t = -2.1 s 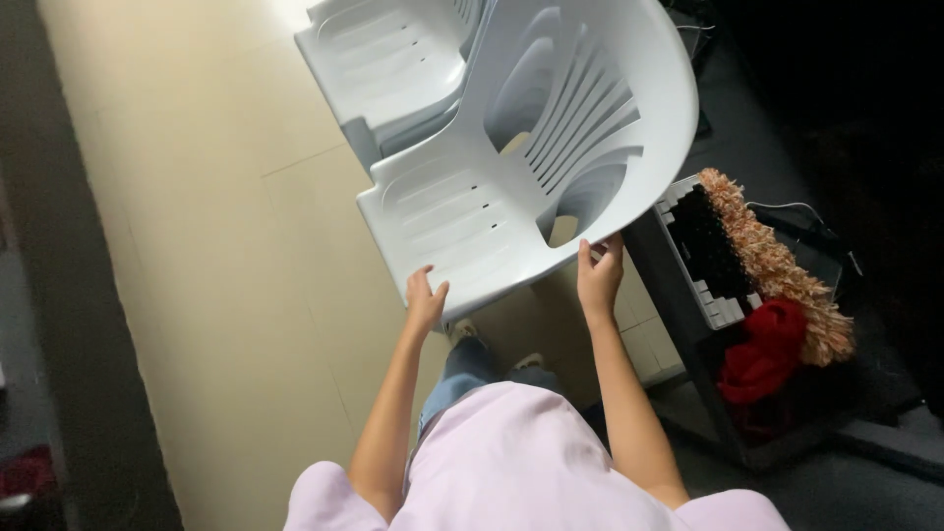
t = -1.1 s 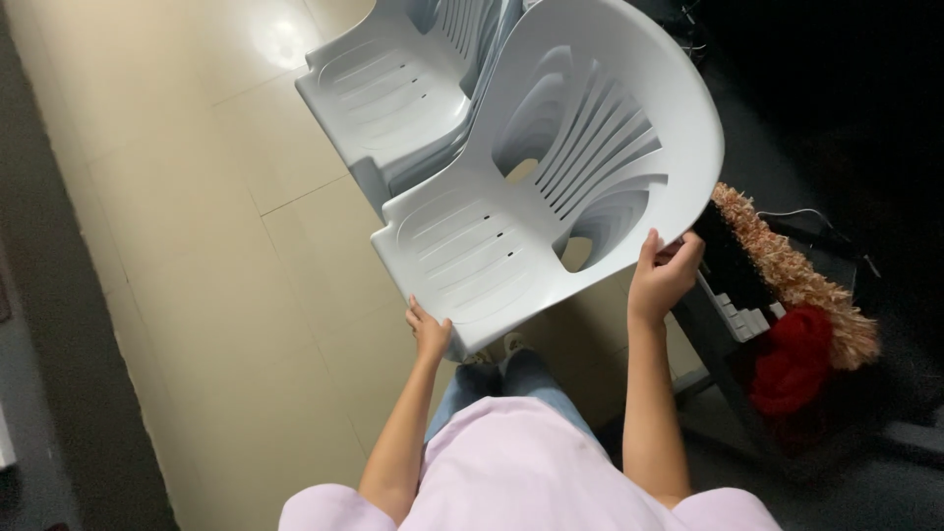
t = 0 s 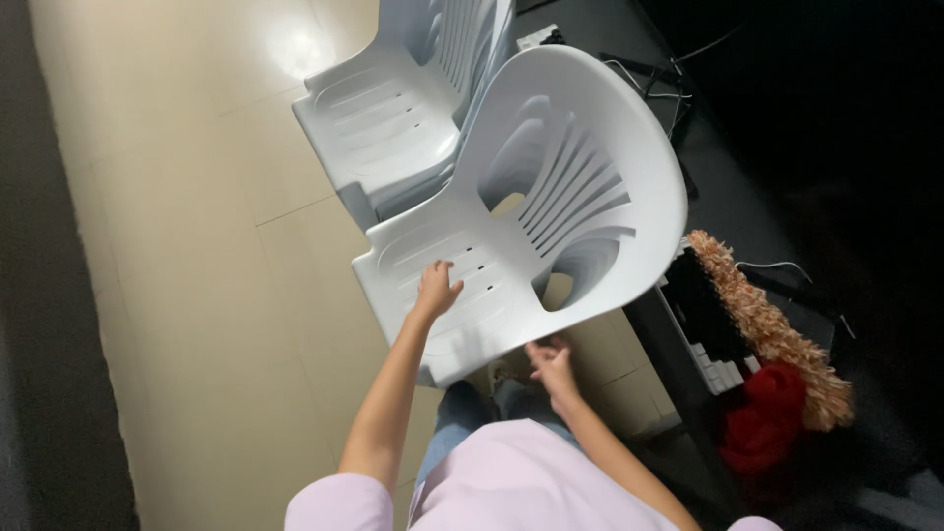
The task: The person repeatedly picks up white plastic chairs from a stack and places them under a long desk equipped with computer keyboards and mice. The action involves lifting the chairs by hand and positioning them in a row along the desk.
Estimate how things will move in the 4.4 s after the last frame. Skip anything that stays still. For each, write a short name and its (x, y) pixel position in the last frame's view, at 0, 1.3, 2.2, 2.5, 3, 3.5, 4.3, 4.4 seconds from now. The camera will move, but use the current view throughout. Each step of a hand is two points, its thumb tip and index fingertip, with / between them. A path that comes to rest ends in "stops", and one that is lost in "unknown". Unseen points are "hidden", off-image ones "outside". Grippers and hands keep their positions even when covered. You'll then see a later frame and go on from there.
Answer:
white plastic chair: (510, 239) (512, 246) (515, 244) (519, 240) (528, 234) (523, 218) (416, 244) (403, 256)
left hand: (462, 283)/(451, 264) (422, 232)/(412, 196) (429, 217)/(419, 208) (431, 215)/(422, 211) (429, 209)/(417, 207) (408, 193)/(406, 193) (287, 198)/(303, 195) (279, 203)/(296, 198)
right hand: (533, 338)/(550, 339) (492, 330)/(502, 346) (500, 323)/(505, 351) (503, 319)/(504, 337) (508, 320)/(507, 348) (497, 318)/(504, 336) (361, 372)/(387, 385) (338, 382)/(367, 397)

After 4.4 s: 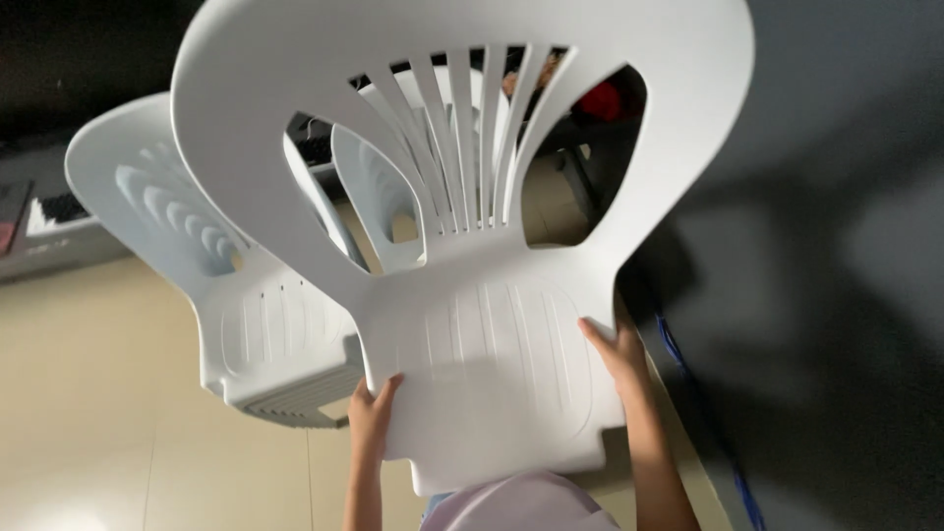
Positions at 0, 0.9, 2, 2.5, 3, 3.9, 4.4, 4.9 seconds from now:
white plastic chair: (476, 263) (546, 313) (612, 280) (598, 289) (627, 264) (725, 191) (677, 287) (660, 360)
left hand: (396, 375)/(387, 372) (388, 340)/(380, 325) (539, 266)/(530, 266) (539, 287)/(530, 286) (572, 242)/(561, 223) (768, 120)/(763, 117) (747, 232)/(719, 230) (715, 339)/(688, 345)
right hand: (582, 322)/(592, 316) (590, 464)/(608, 475) (619, 332)/(621, 352) (616, 330)/(620, 349) (619, 307)/(654, 312) (666, 160)/(656, 165) (656, 273)/(619, 246) (666, 301)/(669, 292)

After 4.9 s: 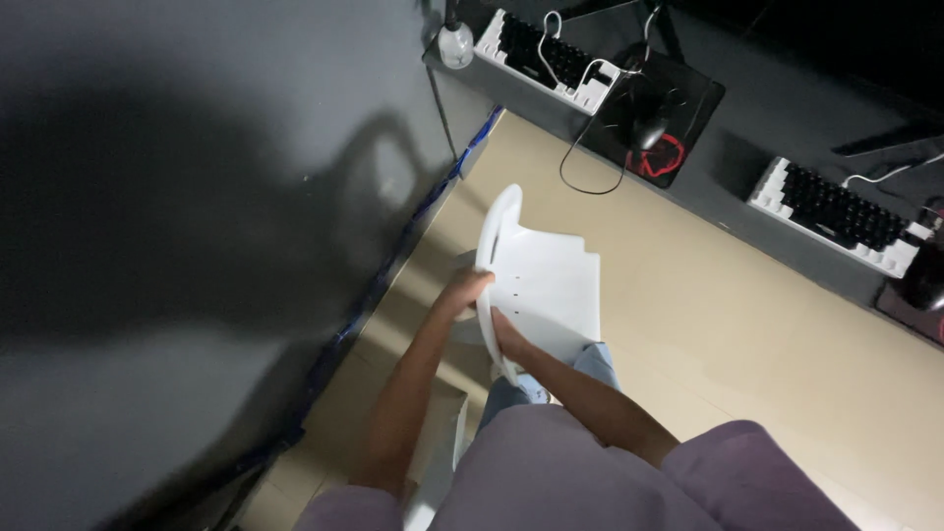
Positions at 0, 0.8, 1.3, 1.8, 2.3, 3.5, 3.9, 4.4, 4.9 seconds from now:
white plastic chair: (513, 288) (528, 108) (551, 51) (541, 15) (549, 13) (541, 29) (536, 20) (529, 26) (542, 151)
left hand: (492, 275)/(493, 280) (527, 127)/(525, 132) (539, 82)/(538, 82) (535, 41)/(533, 42) (540, 44)/(542, 48) (547, 46)/(541, 43) (548, 44)/(541, 41) (543, 54)/(532, 58) (476, 153)/(473, 152)
right hand: (487, 304)/(469, 302) (544, 149)/(550, 170) (563, 88)/(556, 69) (566, 37)/(551, 9) (576, 35)/(560, 13) (587, 62)/(568, 40) (591, 43)/(567, 28) (575, 56)/(554, 24) (492, 165)/(473, 131)

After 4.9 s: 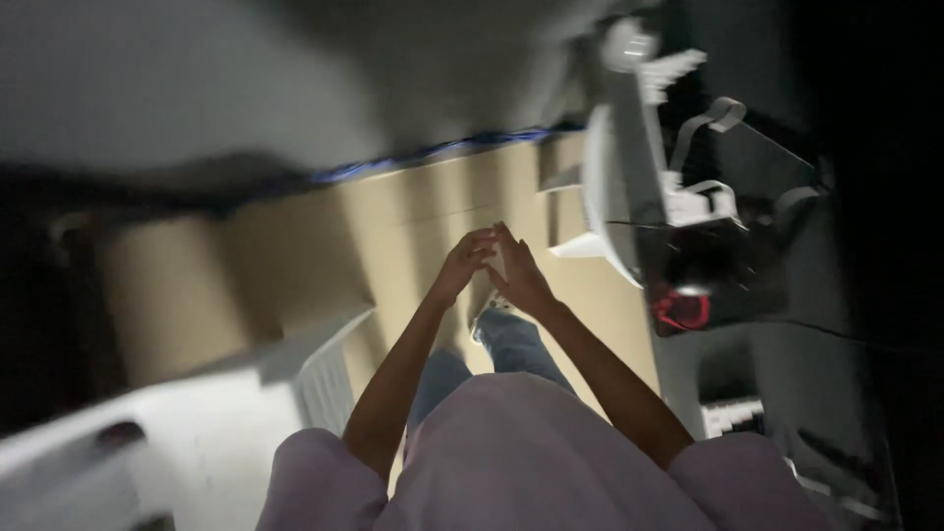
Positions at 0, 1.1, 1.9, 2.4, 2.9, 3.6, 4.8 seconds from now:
left hand: (486, 242)/(491, 229) (436, 336)/(424, 349) (429, 342)/(430, 352) (428, 334)/(436, 345) (424, 333)/(437, 346) (423, 339)/(437, 348) (445, 365)/(445, 367)
right hand: (488, 269)/(501, 222) (422, 287)/(408, 282) (414, 268)/(408, 243) (409, 270)/(414, 262) (406, 270)/(409, 262) (405, 266)/(412, 252) (445, 275)/(445, 261)

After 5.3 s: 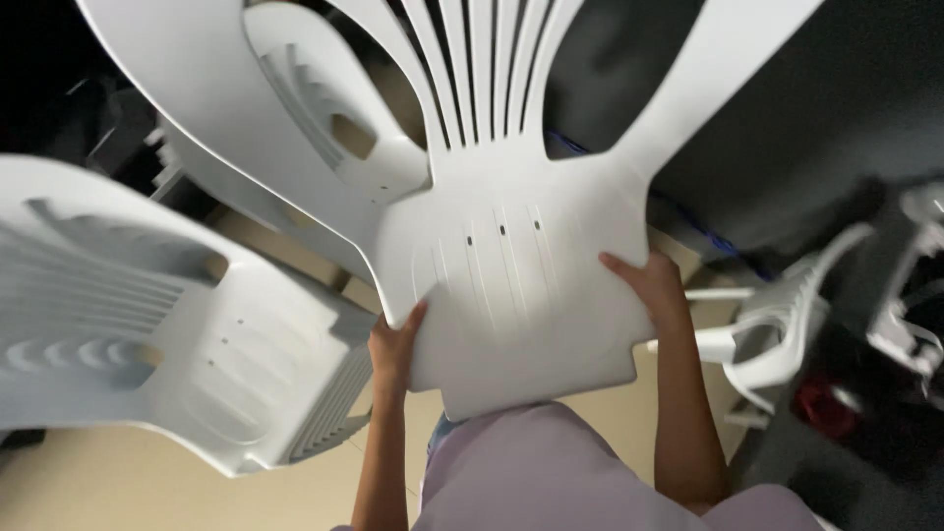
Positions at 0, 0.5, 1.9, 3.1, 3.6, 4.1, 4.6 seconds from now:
white plastic chair: (491, 180) (605, 280) (562, 319) (594, 398) (587, 459) (638, 503) outside
left hand: (424, 304)/(405, 310) (508, 350)/(481, 341) (505, 344)/(490, 343) (587, 367)/(588, 346) (545, 442)/(573, 428) (592, 520)/(606, 499) outside/(618, 528)
right hand: (601, 257)/(623, 243) (670, 388)/(692, 393) (591, 370)/(604, 379) (625, 381)/(641, 387) (613, 439)/(637, 446) (653, 485)/(690, 478) (638, 515)/(697, 516)

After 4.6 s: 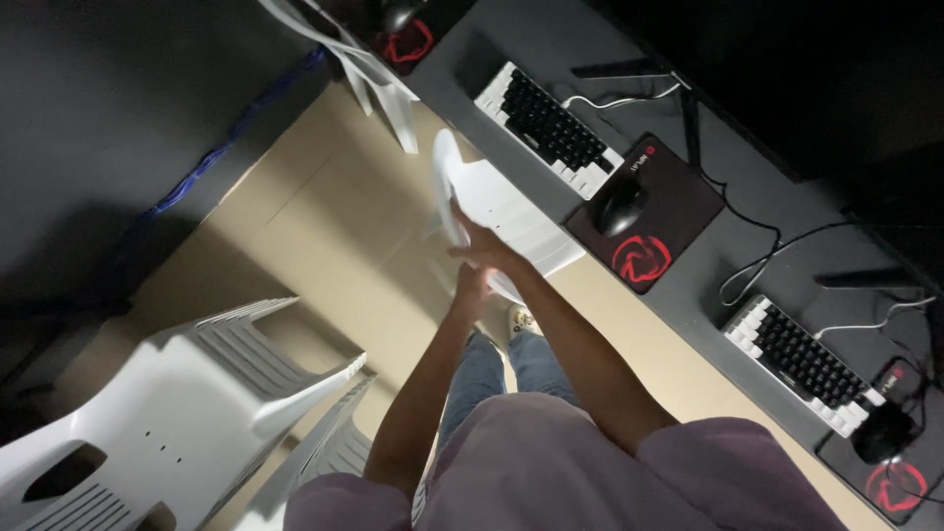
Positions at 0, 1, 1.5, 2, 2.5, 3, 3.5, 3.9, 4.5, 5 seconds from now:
white plastic chair: (487, 218) (540, 218) (542, 225) (547, 223) (532, 214) (532, 214) (532, 214) hidden hidden hidden
left hand: (494, 266)/(486, 258) (565, 257)/(559, 245) (565, 270)/(551, 256) (556, 250)/(563, 241) (529, 251)/(519, 231) (383, 308)/(360, 291) (284, 417)/(261, 418) (250, 438)/(238, 445) (239, 425)/(225, 464) (248, 436)/(263, 465)
right hand: (449, 251)/(459, 196) (532, 263)/(525, 222) (544, 268)/(532, 232) (548, 255)/(541, 220) (519, 240)/(511, 206) (381, 306)/(360, 275) (282, 414)/(247, 404) (222, 442)/(191, 444) (173, 371)/(138, 373) (163, 375)/(148, 344)

